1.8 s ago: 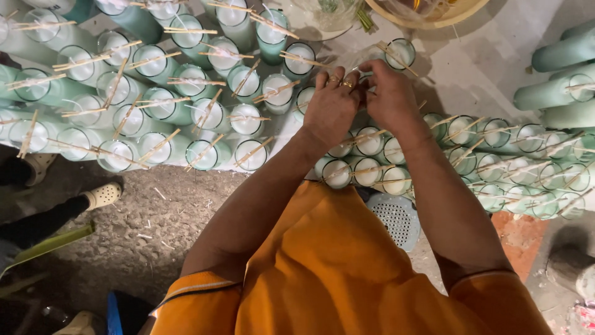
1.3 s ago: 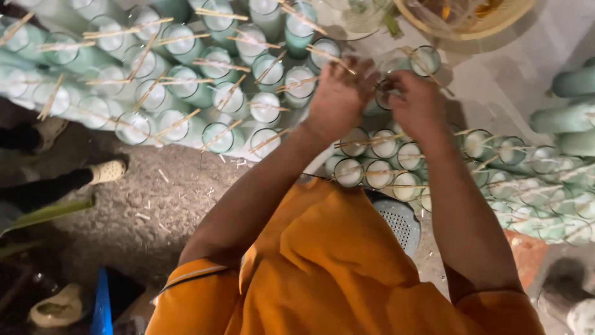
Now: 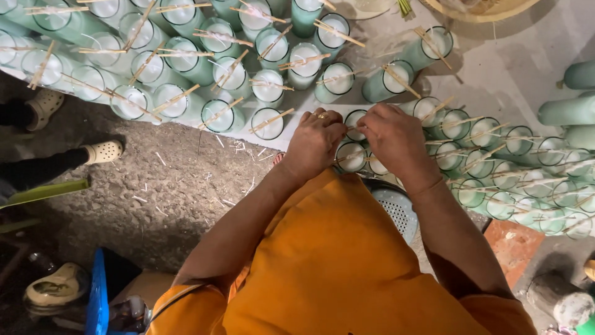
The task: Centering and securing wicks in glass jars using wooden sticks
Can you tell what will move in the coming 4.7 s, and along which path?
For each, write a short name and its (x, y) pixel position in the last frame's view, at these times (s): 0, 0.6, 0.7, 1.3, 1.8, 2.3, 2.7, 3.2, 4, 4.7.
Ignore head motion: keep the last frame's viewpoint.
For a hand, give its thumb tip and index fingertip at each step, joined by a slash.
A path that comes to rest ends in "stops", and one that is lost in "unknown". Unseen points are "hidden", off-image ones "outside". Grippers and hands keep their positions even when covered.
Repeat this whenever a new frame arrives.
green glass candle jar with wick sticks: (356, 125) (357, 126) (357, 124) (356, 125) (348, 125) (313, 111) stops
green glass candle jar with wick sticks: (351, 156) (351, 156) (351, 156) (351, 156) (351, 156) (351, 156) (344, 156) (348, 158) (342, 162) (336, 154)
left hand: (344, 131)/(345, 134) (345, 131)/(346, 134) (345, 131)/(345, 135) (342, 133)/(344, 134) (291, 170)/(291, 153) (301, 173)/(302, 159) (336, 162)/(329, 173) (341, 158)/(335, 175) (341, 158)/(336, 170) (346, 186)/(330, 147)
right hand: (360, 129)/(361, 126) (359, 119)/(362, 115) (359, 119)/(364, 110) (357, 120)/(358, 122) (351, 109)/(360, 110) (333, 104)/(335, 98) (349, 161)/(352, 155) (348, 155)/(361, 161) (347, 154)/(346, 144) (375, 149)/(373, 138)

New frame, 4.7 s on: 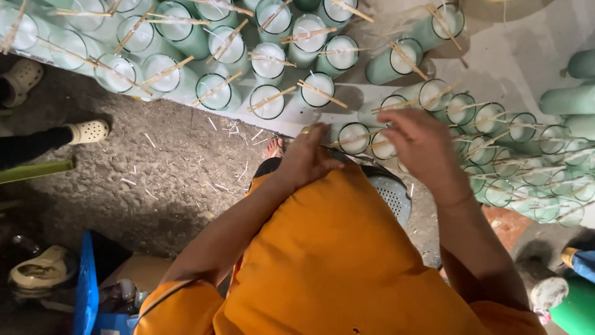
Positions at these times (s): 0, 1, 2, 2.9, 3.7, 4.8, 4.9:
pale glass candle jar with wick sticks: (389, 108) (394, 108) (386, 107) (377, 99) (373, 98) (379, 93) (377, 96)
left hand: (346, 168)/(330, 128) (321, 169)/(313, 163) (384, 94)/(376, 100) (365, 91)/(369, 97) (366, 92)/(370, 97) (351, 96)/(363, 97) (357, 95)/(363, 94)
right hand: (379, 129)/(377, 118) (394, 107)/(396, 106) (394, 104)/(400, 108) (389, 85)/(388, 90) (382, 103)/(387, 84) outside (487, 18)/(490, 12)

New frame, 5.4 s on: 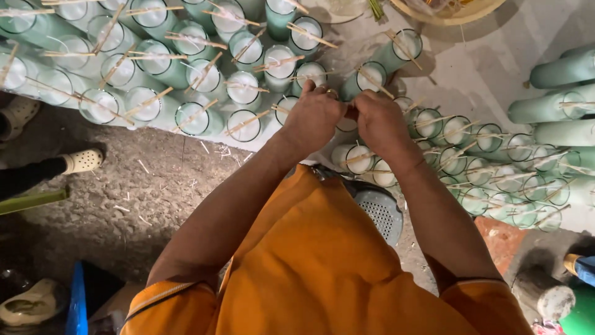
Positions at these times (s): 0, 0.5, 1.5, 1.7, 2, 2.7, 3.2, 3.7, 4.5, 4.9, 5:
green glass candle jar with wick sticks: (400, 49) (400, 49) (400, 49) (400, 49) (400, 49) (400, 49) (399, 50) (390, 54) (342, 28) (347, 29) (347, 29)
left hand: (334, 115)/(341, 118) (340, 122)/(342, 121) (336, 123)/(341, 119) (337, 121)/(341, 117) (336, 118)/(339, 116) (336, 119)/(339, 118) (335, 132)/(352, 104) (336, 130)/(360, 100) (339, 127)/(359, 100) (351, 113)/(357, 100) (350, 107)/(356, 94)
right hand: (360, 105)/(358, 112) (360, 106)/(354, 87) (355, 121)/(341, 96) (358, 119)/(343, 101) (352, 115)/(335, 91) (355, 107)/(342, 100) (400, 67)/(406, 27) (418, 54)/(385, 26) (356, 46)/outside (372, 94)/(365, 43) (370, 87)/(365, 38)

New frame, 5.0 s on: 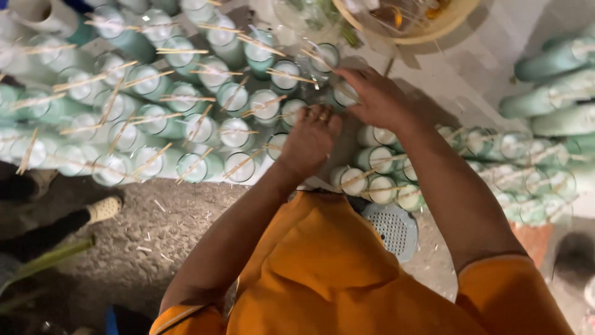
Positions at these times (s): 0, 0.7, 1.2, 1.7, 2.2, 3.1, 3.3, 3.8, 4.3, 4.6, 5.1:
white glass candle jar with wick sticks: (379, 135) (389, 124) (389, 125) (389, 128) (387, 126) (386, 126) (383, 130) (380, 97) (372, 82) stops
left hand: (333, 136)/(337, 123) (370, 147)/(379, 140) (374, 140)/(377, 141) (374, 136)/(375, 139) (373, 138)/(382, 131) (366, 147)/(377, 133) (348, 155)/(354, 142) (280, 226)/(282, 219) (323, 219)/(319, 202) (337, 201)/(341, 194) (343, 198)/(346, 196)
right hand: (350, 112)/(337, 71) (384, 135)/(391, 127) (389, 127)/(395, 130) (387, 123)/(393, 122) (391, 129)/(389, 124) (384, 117)/(389, 109) (385, 119)/(390, 113) (396, 81)/(401, 85) (388, 107)/(391, 104) (350, 188)/(350, 178) (352, 188)/(358, 185)

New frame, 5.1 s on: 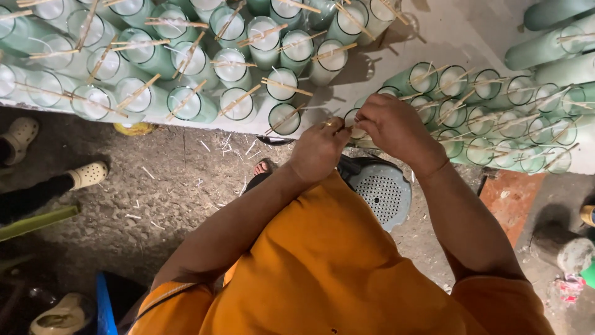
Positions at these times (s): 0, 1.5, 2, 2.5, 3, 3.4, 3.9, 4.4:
pale glass candle jar with wick sticks: (356, 125) (356, 132) (355, 131) (356, 133) (353, 129) (350, 125) (325, 96) (325, 95)
left hand: (346, 135)/(349, 134) (346, 138)/(345, 138) (345, 138)/(346, 138) (347, 136)/(347, 135) (343, 138)/(347, 131) (316, 168)/(318, 157) (287, 177)/(289, 168) (320, 161)/(327, 151)
right hand: (356, 124)/(362, 122) (355, 127)/(354, 121) (358, 127)/(342, 112) (360, 128)/(340, 114) (350, 119)/(345, 111) (352, 140)/(341, 105) (317, 116)/(320, 75) (402, 107)/(405, 94)

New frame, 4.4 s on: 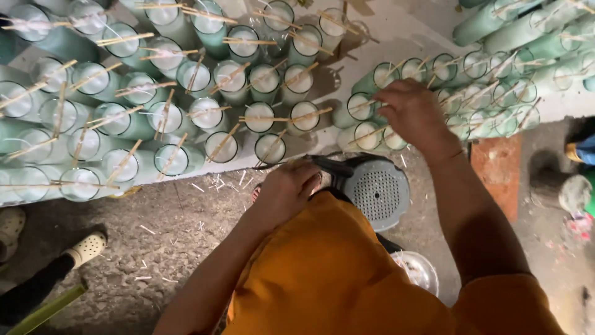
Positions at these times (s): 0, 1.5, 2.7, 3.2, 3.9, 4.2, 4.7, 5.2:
green glass candle jar with wick sticks: (356, 109) (365, 108) (363, 109) (362, 110) (363, 111) (364, 109) (360, 108) (337, 92)
left hand: (318, 183)/(321, 171) (356, 114)/(356, 112) (354, 123)/(354, 110) (353, 118)/(351, 110) (354, 119)/(354, 113) (349, 119)/(351, 115) (355, 118)/(353, 111) (321, 177)/(322, 170)
right hand: (377, 113)/(376, 100) (374, 97)/(378, 106) (371, 106)/(361, 96) (367, 113)/(356, 101) (369, 101)/(357, 100) (379, 100)/(375, 94) (360, 100)/(363, 95) (343, 73)/(343, 77)

